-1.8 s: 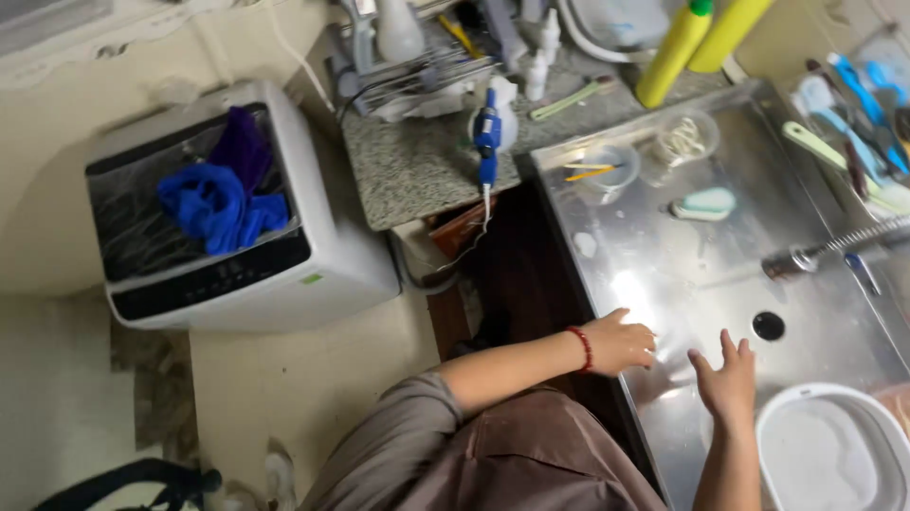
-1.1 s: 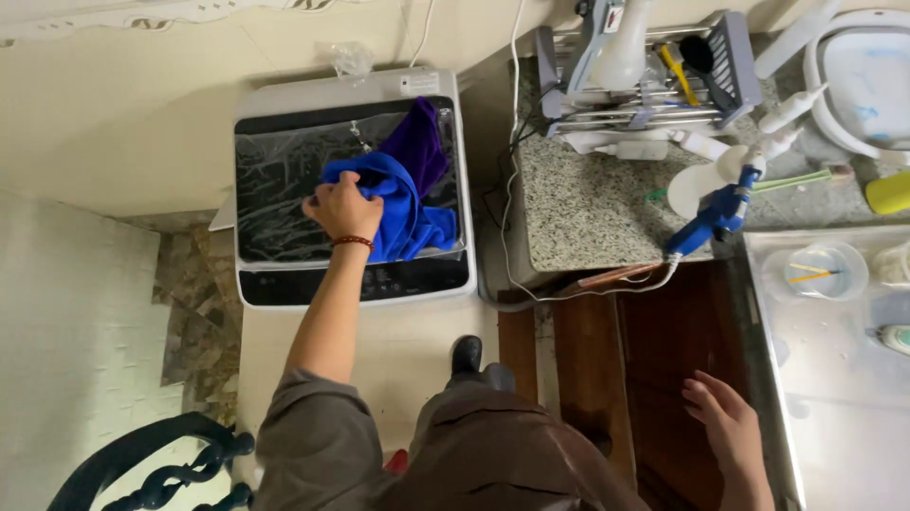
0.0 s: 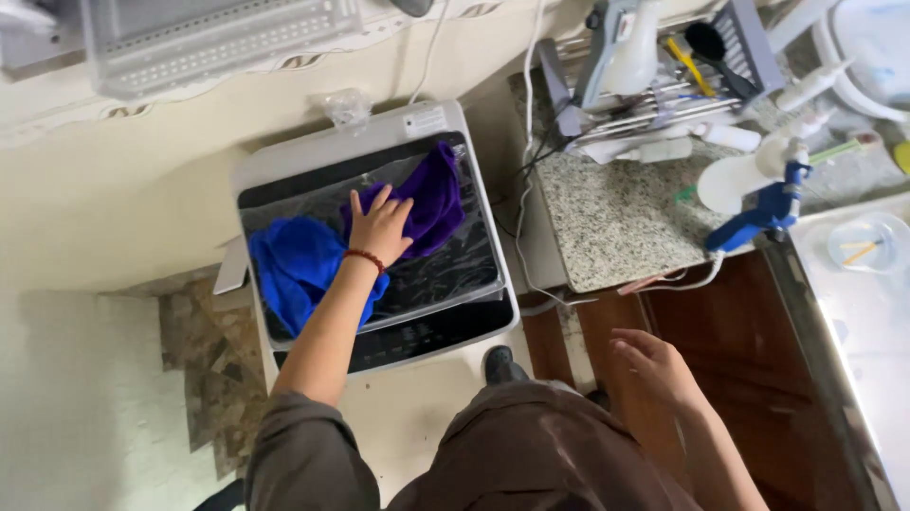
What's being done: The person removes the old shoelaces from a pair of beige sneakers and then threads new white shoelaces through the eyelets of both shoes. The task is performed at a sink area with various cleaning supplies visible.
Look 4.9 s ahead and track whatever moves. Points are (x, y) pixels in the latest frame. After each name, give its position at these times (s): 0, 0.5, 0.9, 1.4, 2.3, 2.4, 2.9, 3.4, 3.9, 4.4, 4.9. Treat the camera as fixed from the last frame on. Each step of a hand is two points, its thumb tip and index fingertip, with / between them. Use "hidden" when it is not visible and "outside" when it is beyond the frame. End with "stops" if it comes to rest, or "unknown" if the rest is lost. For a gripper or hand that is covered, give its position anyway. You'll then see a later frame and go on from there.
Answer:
purple cloth: (422, 206) (605, 367) (795, 466) outside outside outside outside (667, 431) (462, 303) hidden hidden
left hand: (411, 233)/(408, 197) (550, 344)/(590, 340) (785, 393)/(799, 398) outside outside outside outside/(873, 497) (661, 342)/(665, 374) (428, 252)/(434, 252) (516, 298)/(506, 264) outside
right hand: (620, 344)/(615, 332) (690, 386)/(678, 342) (742, 502)/(788, 463) outside outside outside outside (704, 487)/(749, 454) (561, 405)/(547, 378) (708, 499)/(700, 480) outside

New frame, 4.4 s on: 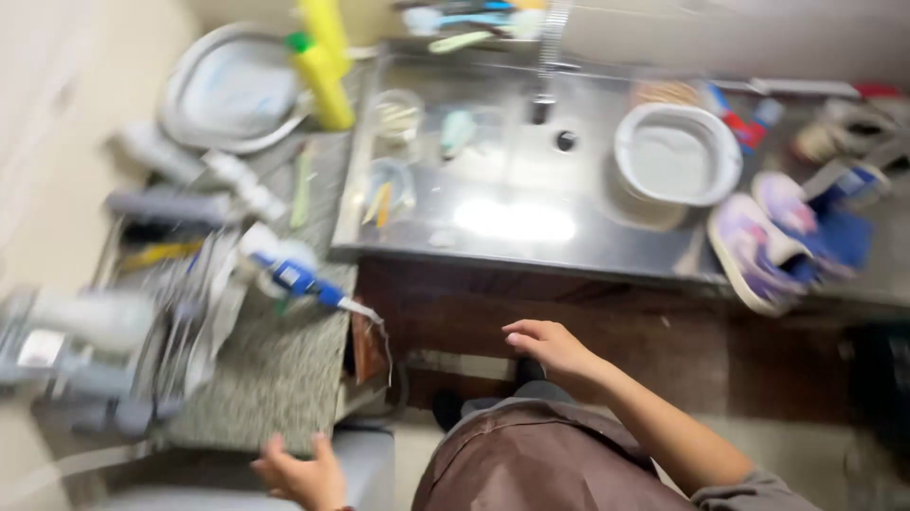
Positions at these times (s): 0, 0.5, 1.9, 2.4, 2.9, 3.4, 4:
beige sneaker with dark stripes: (842, 131) (842, 131) (842, 131) outside outside (599, 228) (566, 249)
beige sneaker with dark stripes: (884, 153) (884, 153) (884, 153) outside outside (720, 167) (616, 161)
purple, pink and white sneaker: (761, 255) (861, 290) (868, 279) (882, 301) stops
purple, pink and white sneaker: (813, 230) (813, 230) outside outside stops
old greyish shoelace: hidden hidden hidden hidden hidden (662, 159) (568, 203)
left hand: (319, 435)/(276, 439) (574, 352)/(573, 333) outside (784, 280)/(778, 254) (643, 320)/(630, 304) (572, 255)/(566, 239) (538, 189)/(539, 173)
right hand: (516, 333)/(506, 327) (901, 328)/outside outside outside outside (717, 257)/(710, 227) (659, 235)/(647, 233)

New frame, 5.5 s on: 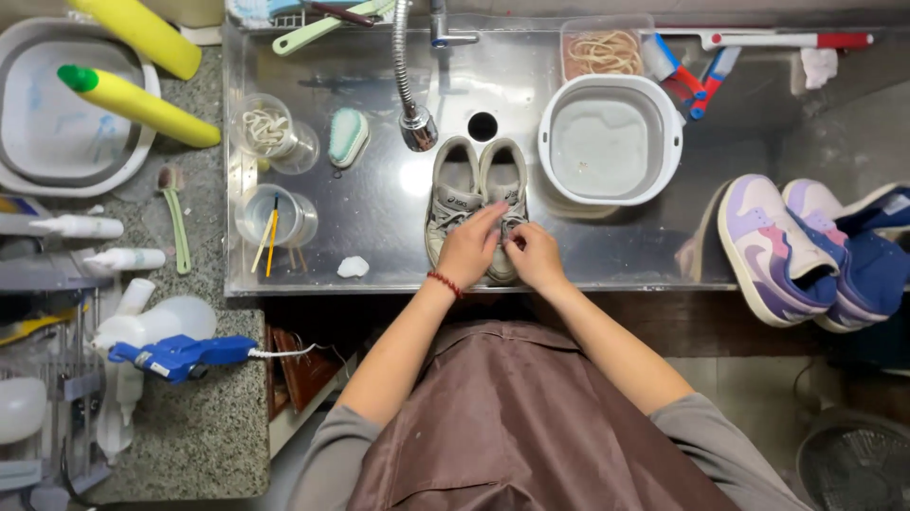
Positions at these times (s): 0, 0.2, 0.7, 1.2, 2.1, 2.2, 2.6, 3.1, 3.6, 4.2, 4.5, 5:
beige sneaker with dark stripes: (503, 199) (502, 204) (506, 209) (501, 212) (506, 223) (508, 222) (512, 210) (595, 242) (649, 327) (615, 235) (615, 241) (609, 250)
old greyish shoelace: (509, 227) (514, 231) (521, 259) (498, 227) (480, 227) (473, 222) (486, 211) (606, 242) (601, 299) (628, 262) (626, 267) (610, 275)
left hand: (495, 232)/(503, 211) (497, 220)/(507, 208) (501, 213)/(503, 209) (486, 244)/(482, 235) (417, 246)/(428, 241) (400, 246)/(411, 240) (382, 258)/(394, 253) (482, 265)/(492, 218) (556, 232)/(566, 259) (549, 280)/(554, 235) (550, 297)/(548, 252) (551, 309)/(543, 270)
right hand: (505, 240)/(512, 238) (519, 258)/(524, 258) (534, 314)/(542, 309) (514, 236)/(518, 218) (509, 190)/(506, 180) (500, 193)/(497, 179) (532, 206)/(526, 201) (640, 226)/(630, 226) (597, 286)/(591, 277) (699, 289)/(708, 274) (719, 267)/(732, 252) (592, 305)/(605, 296)

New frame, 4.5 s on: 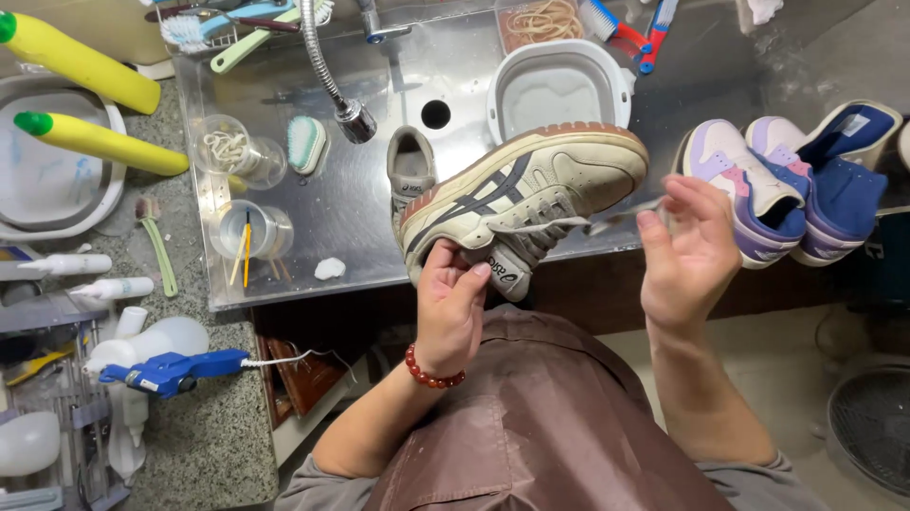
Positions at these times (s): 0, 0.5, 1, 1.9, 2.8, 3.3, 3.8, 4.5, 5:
beige sneaker with dark stripes: (519, 199) (503, 204) (490, 210) (488, 184) (482, 174) (480, 177) (399, 178) (423, 267) (412, 270)
old greyish shoelace: (552, 227) (524, 234) (509, 233) (510, 207) (507, 240) (493, 213) (419, 196) (421, 302) (415, 287)
left hand: (483, 267)/(476, 224) (484, 278)/(472, 242) (465, 257)/(461, 239) (446, 213)/(447, 197) (442, 182)/(442, 164) (434, 194)/(435, 173) (357, 211)/(356, 187) (409, 271)/(419, 237) (410, 254)/(422, 240)
right hand: (638, 212)/(648, 195) (514, 266)/(520, 254) (497, 269)/(499, 259) (470, 260)/(484, 232) (539, 289)/(544, 274) (492, 255)/(498, 249) (468, 244)/(461, 223) (441, 283)/(440, 272) (430, 275)/(415, 270)

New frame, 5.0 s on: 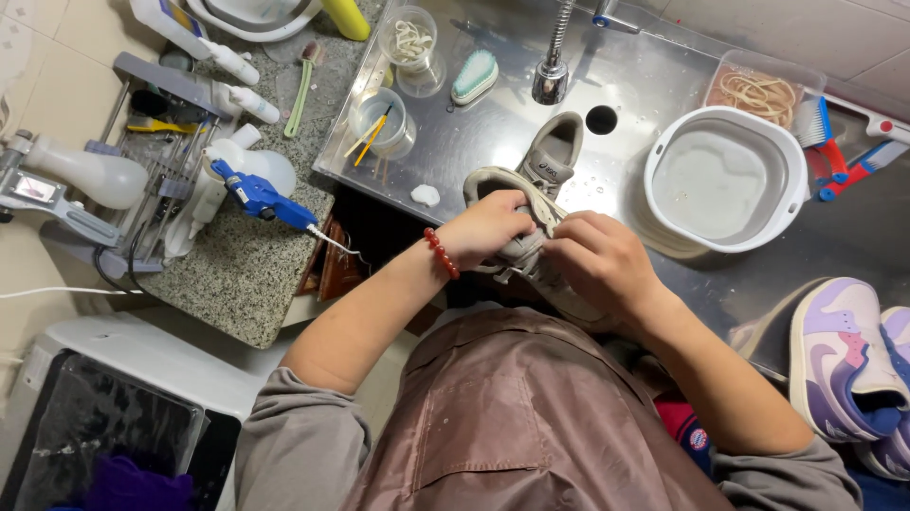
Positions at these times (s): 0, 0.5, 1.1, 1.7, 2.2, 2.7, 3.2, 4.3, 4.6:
beige sneaker with dark stripes: (533, 241) (529, 254) (531, 242) (524, 258) (551, 208) (551, 193) (548, 181) (549, 152) (512, 149)
old greyish shoelace: (537, 258) (539, 276) (550, 264) (601, 224) (568, 234) (562, 228) (559, 214) (551, 186) (518, 218)
left hand: (533, 226)/(550, 221) (521, 245)/(548, 238) (533, 250)/(556, 232) (508, 261)/(530, 237) (529, 224)/(530, 187) (521, 217)/(518, 182) (523, 208)/(513, 175) (518, 172)/(504, 145) (481, 160)/(473, 136)
right hand: (556, 256)/(550, 244) (556, 297)/(558, 263) (577, 238)/(608, 201) (750, 167)/(748, 176) (563, 255)/(575, 251) (561, 256)/(572, 255) (552, 251)/(564, 247) (530, 232)/(552, 226) (543, 311)/(555, 305)

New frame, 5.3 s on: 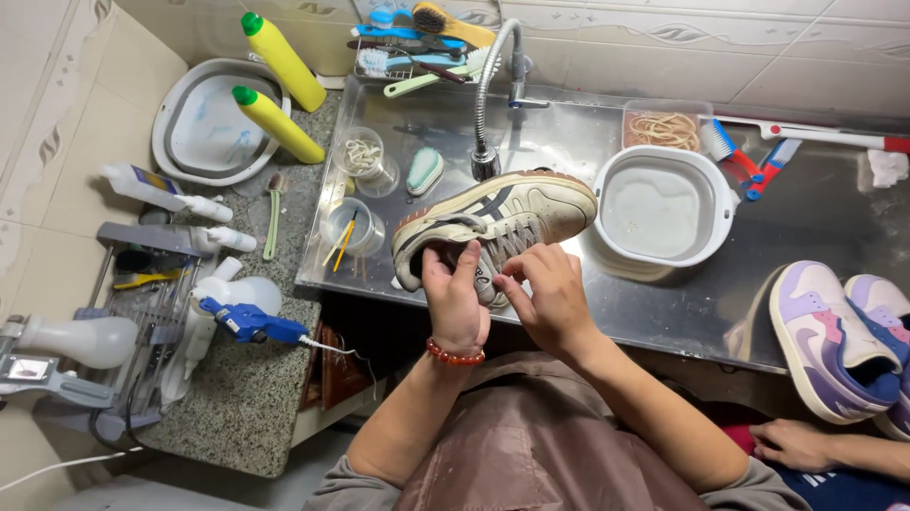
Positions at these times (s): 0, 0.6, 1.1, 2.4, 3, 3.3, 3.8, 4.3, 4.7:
beige sneaker with dark stripes: (495, 224) (508, 237) (520, 243) (455, 211) (442, 239) (448, 253) (451, 257) (465, 280) (483, 295)
old greyish shoelace: (508, 244) (524, 273) (528, 271) (470, 230) (476, 259) (491, 263) (488, 284) (497, 302) (504, 298)
left hand: (473, 244)/(460, 229) (477, 261)/(468, 231) (490, 269)/(472, 237) (415, 248)/(408, 223) (475, 305)/(453, 264) (484, 308)/(470, 275) (468, 301)/(463, 288) (481, 309)/(474, 285) (489, 300)/(493, 275)
right hand: (498, 282)/(508, 277) (531, 314)/(541, 298) (522, 309)/(523, 297) (546, 308)/(550, 303) (487, 297)/(490, 275) (491, 295)/(491, 287) (502, 283)/(497, 290) (507, 312)/(489, 300) (529, 282)/(522, 256)

